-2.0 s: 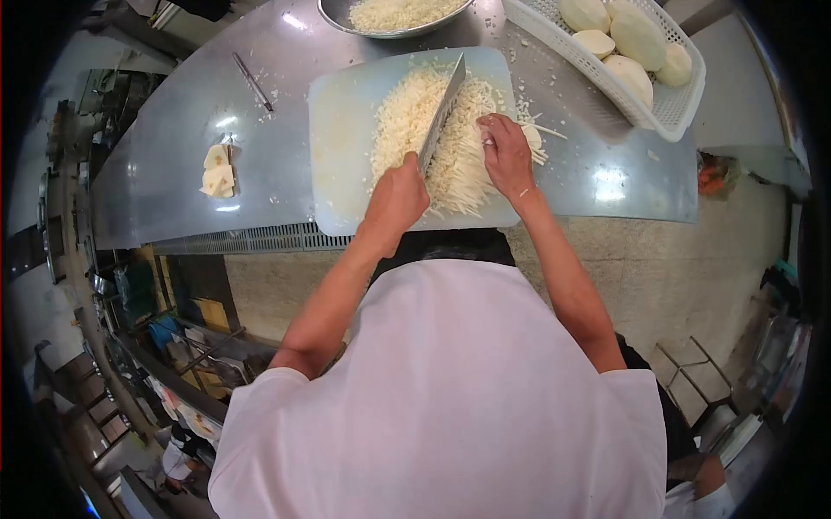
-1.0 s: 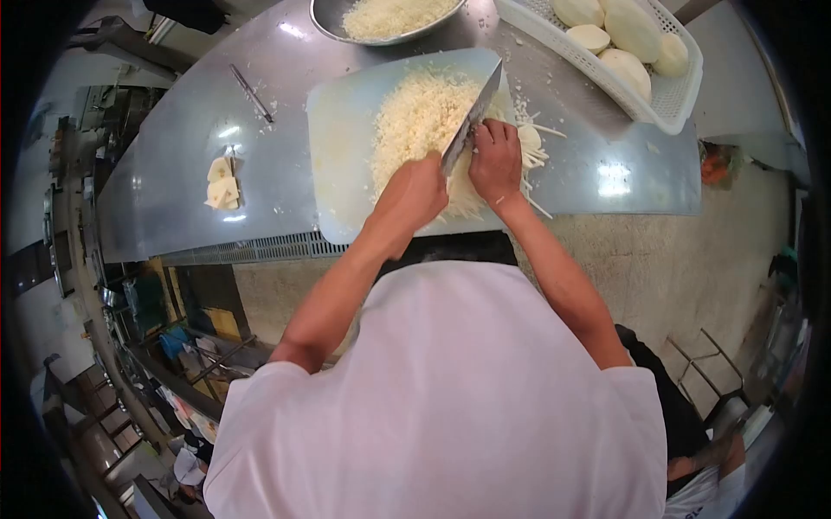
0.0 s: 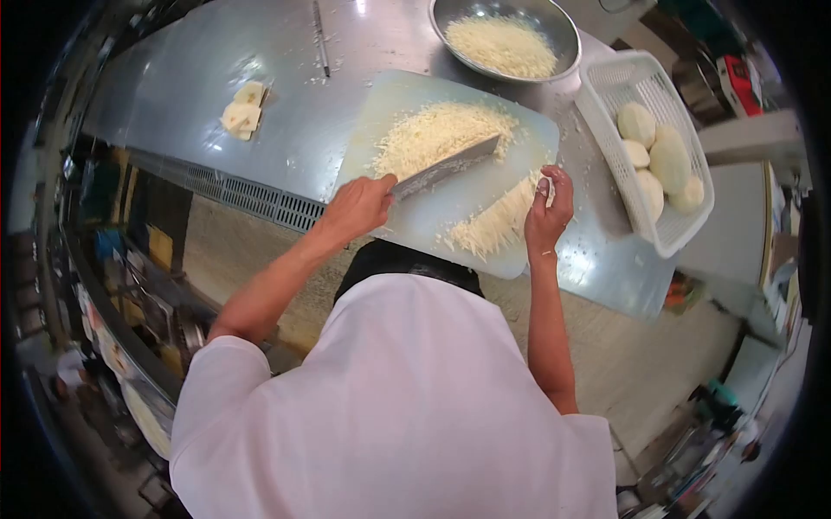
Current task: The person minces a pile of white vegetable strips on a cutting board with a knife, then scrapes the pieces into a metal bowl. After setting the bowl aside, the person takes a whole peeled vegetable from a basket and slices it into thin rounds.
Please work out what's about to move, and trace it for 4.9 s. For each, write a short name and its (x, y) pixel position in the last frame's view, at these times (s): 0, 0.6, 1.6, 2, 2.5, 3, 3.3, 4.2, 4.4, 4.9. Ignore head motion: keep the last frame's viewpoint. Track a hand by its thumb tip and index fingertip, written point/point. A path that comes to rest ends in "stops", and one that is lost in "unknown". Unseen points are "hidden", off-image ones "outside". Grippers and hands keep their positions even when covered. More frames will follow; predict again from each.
steel cleaver with wooden handle: (443, 169) (403, 132) (345, 188) (422, 120) (485, 155) (494, 175) (497, 172) (500, 165) (499, 161) (510, 172)
pile of minced white vegetable: (439, 138) (429, 147) (431, 164) (454, 156) (446, 144) (454, 153) stops
bunch of white vegetable strips: (495, 222) (495, 222) (484, 221) (496, 195) (506, 201) (512, 209) (513, 210) (518, 211) (512, 205) (523, 219)
left hand: (391, 196)/(385, 189) (361, 170)/(358, 166) (350, 225)/(349, 221) (398, 182)/(390, 181) (438, 198)/(436, 194) (448, 214)/(445, 209) (457, 219)/(450, 212) (461, 211)/(456, 203) stops
right hand: (544, 178)/(544, 169) (512, 111)/(515, 100) (465, 246)/(508, 181) (472, 207)/(511, 165) (484, 202)/(511, 172) (493, 195)/(495, 182) (492, 193)/(495, 183) (501, 194)/(505, 182) (519, 193)/(523, 181) (509, 194)/(512, 183)

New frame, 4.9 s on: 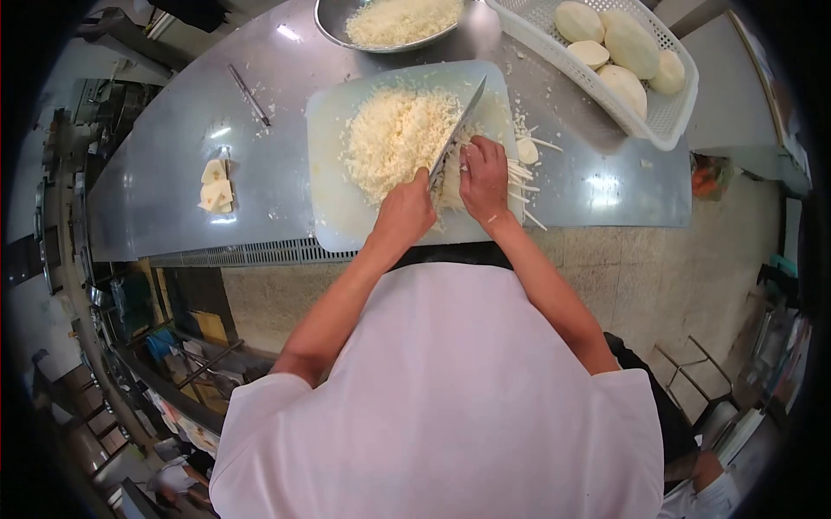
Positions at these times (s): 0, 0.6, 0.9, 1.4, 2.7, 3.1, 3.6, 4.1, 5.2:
steel cleaver with wooden handle: (456, 135) (467, 134) (461, 141) (456, 142) (454, 153) (456, 145) (440, 143) (386, 130) (382, 121)
pile of minced white vegetable: (399, 140) (399, 140) (399, 140) (399, 140) (399, 140) (399, 140) (404, 148) (420, 151) (418, 159)
bunch of white vegetable strips: (490, 175) (491, 174) (489, 173) (488, 175) (495, 179) (496, 176) (499, 176) (493, 168) (474, 181)
left hand: (422, 191)/(417, 184) (431, 195)/(426, 187) (430, 202)/(426, 198) (426, 205)/(421, 201) (440, 219)/(434, 214) (446, 208)/(438, 206) (429, 207)/(419, 203) (380, 191)/(373, 189) (348, 177)/(349, 165)
right hand: (468, 155)/(466, 144) (466, 159)/(465, 146) (468, 159)/(465, 146) (469, 159)/(464, 143) (470, 173)/(461, 161) (470, 174)/(463, 162) (476, 179)/(469, 168) (467, 214)/(463, 209) (460, 222)/(460, 149)

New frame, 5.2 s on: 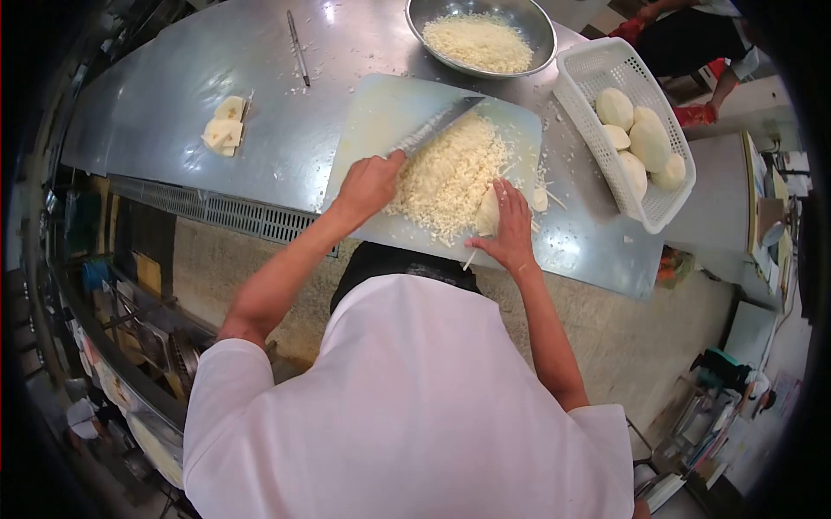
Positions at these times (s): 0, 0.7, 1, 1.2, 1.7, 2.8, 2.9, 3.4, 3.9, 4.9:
steel cleaver with wooden handle: (438, 127) (509, 170) (517, 173) (516, 179) (519, 184) (521, 181) (513, 186) (511, 166) (503, 173) (527, 174)
bunch of white vegetable strips: (496, 210) (512, 212) (514, 213) (514, 215) (514, 216) (519, 217) (518, 215) (511, 213) (514, 209) (522, 217)
left hand: (384, 166)/(389, 155) (463, 211)/(466, 198) (470, 214)/(474, 201) (472, 223)/(470, 213) (473, 229)/(474, 219) (490, 225)/(484, 216) (481, 235)/(475, 226) (472, 207)/(469, 195) (467, 217)/(467, 206) (490, 218)/(487, 209)
right hand: (468, 243)/(496, 179) (501, 199)/(502, 191) (499, 202)/(501, 191) (500, 201)/(502, 190) (502, 204)/(505, 192) (508, 208)/(508, 194) (506, 203)/(507, 191) (484, 237)/(511, 192) (497, 219)/(519, 188) (513, 209)/(515, 196)

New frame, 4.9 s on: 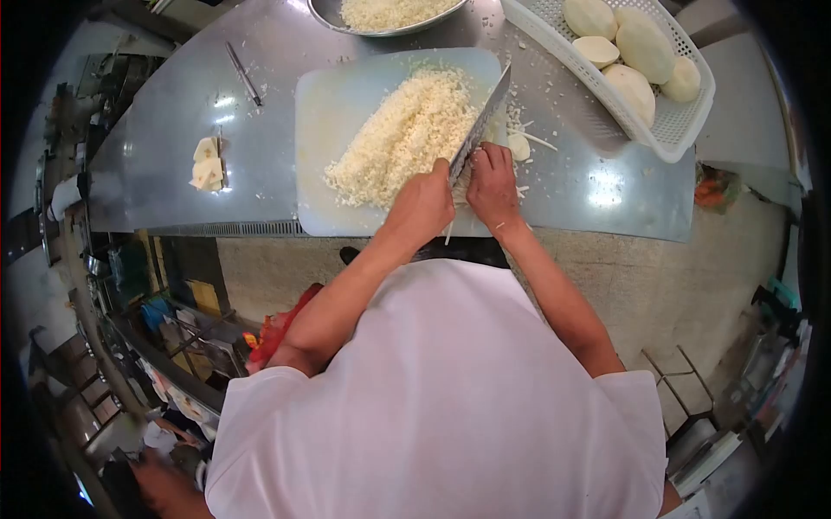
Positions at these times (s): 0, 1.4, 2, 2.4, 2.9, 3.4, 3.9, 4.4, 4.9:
steel cleaver with wooden handle: (478, 126) (480, 149) (445, 123) (411, 172) (360, 117) (324, 130) (345, 120) (316, 165) (381, 128)
pile of minced white vegetable: (405, 136) (405, 136) (393, 136) (393, 128) (386, 136) (373, 142) (369, 156) (390, 145) (395, 136)
bunch of white vegetable strips: (491, 175) (491, 185) (478, 195) (473, 196) (465, 173) (468, 176) (468, 176) (451, 166) (454, 173)
left hand: (445, 187)/(439, 178) (447, 210)/(444, 201) (420, 179)/(412, 171) (369, 215)/(363, 209) (325, 193)/(322, 181) (300, 179)/(296, 174) (308, 161)/(314, 149) (337, 209)/(340, 202) (360, 191)/(357, 184)
right hand: (480, 167)/(477, 153) (482, 177)/(479, 166) (487, 181)/(486, 171) (452, 228)/(469, 179) (466, 184)/(454, 158) (437, 97)/(433, 77) (381, 139)/(367, 125) (454, 179)/(450, 146) (450, 177)/(452, 153)

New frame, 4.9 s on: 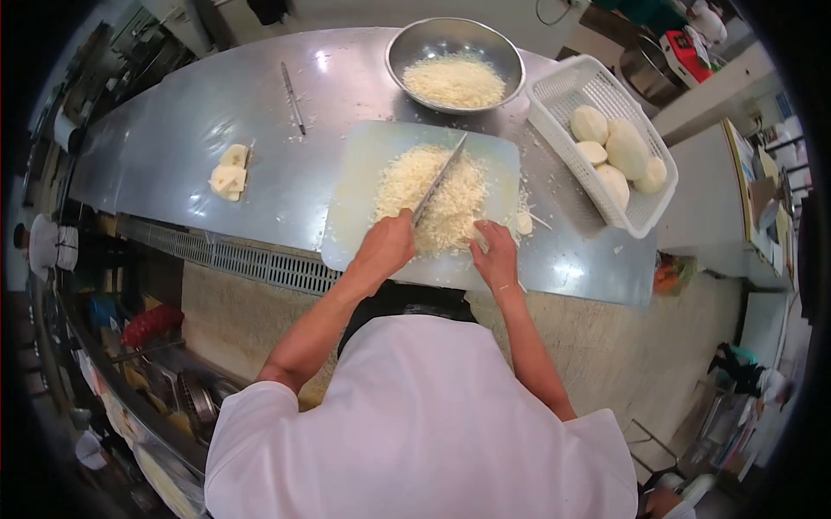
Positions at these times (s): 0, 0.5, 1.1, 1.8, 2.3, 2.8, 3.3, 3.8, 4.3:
steel cleaver with wooden handle: (438, 183) (481, 205) (493, 206) (496, 201) (504, 210) (504, 213) (504, 214) (511, 219) (500, 211)
bunch of white vegetable strips: (478, 235) (484, 235) (489, 234) (492, 239) (494, 244) (496, 246) (495, 248) (496, 250) (490, 253)
left hand: (407, 232)/(404, 225) (442, 248)/(439, 246) (459, 247)/(456, 242) (461, 239)/(458, 232) (466, 248)/(463, 245) (471, 252)/(467, 249) (463, 254)/(461, 252) (476, 255)/(471, 251) (460, 245)/(456, 242)
right hand: (473, 238)/(479, 218) (483, 231)/(482, 226) (482, 238)/(482, 229) (490, 238)/(488, 230) (494, 242)/(491, 234) (495, 245)/(493, 237) (496, 249)/(495, 241) (497, 253)/(495, 243) (488, 260)/(492, 249)

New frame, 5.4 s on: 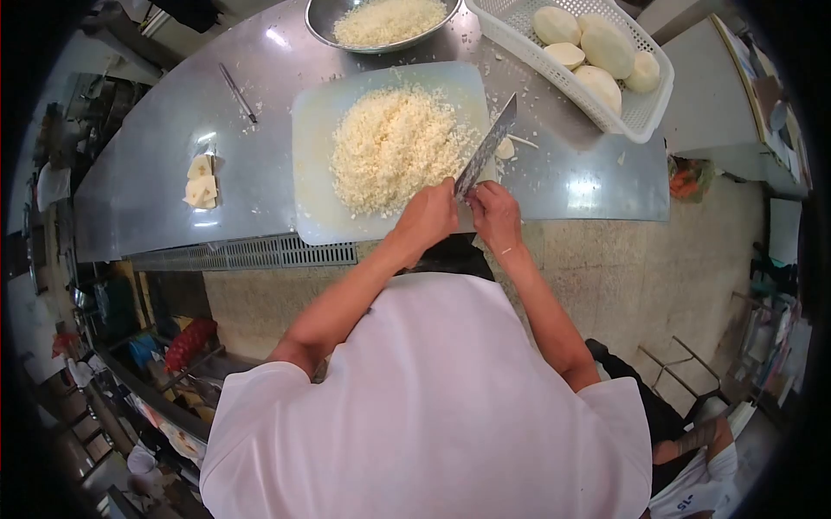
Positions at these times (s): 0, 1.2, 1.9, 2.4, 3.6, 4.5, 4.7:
steel cleaver with wooden handle: (484, 149) (484, 155) (498, 185) (423, 197) (331, 126) (316, 155) (335, 141)
pile of minced white vegetable: (397, 148) (397, 148) (397, 148) (378, 146) (374, 138) (373, 153) (373, 153)
left hand: (451, 199)/(444, 197) (446, 200)/(442, 197) (454, 222)/(452, 216) (372, 228)/(367, 223) (300, 173)/(297, 172) (328, 222)/(325, 226) (343, 206)/(340, 214)
right hand: (477, 197)/(474, 194) (479, 196)/(473, 192) (533, 178)/(531, 171) (536, 172)/(535, 164) (475, 140)/(472, 131) (371, 104)/(364, 106) (363, 115)/(348, 110)

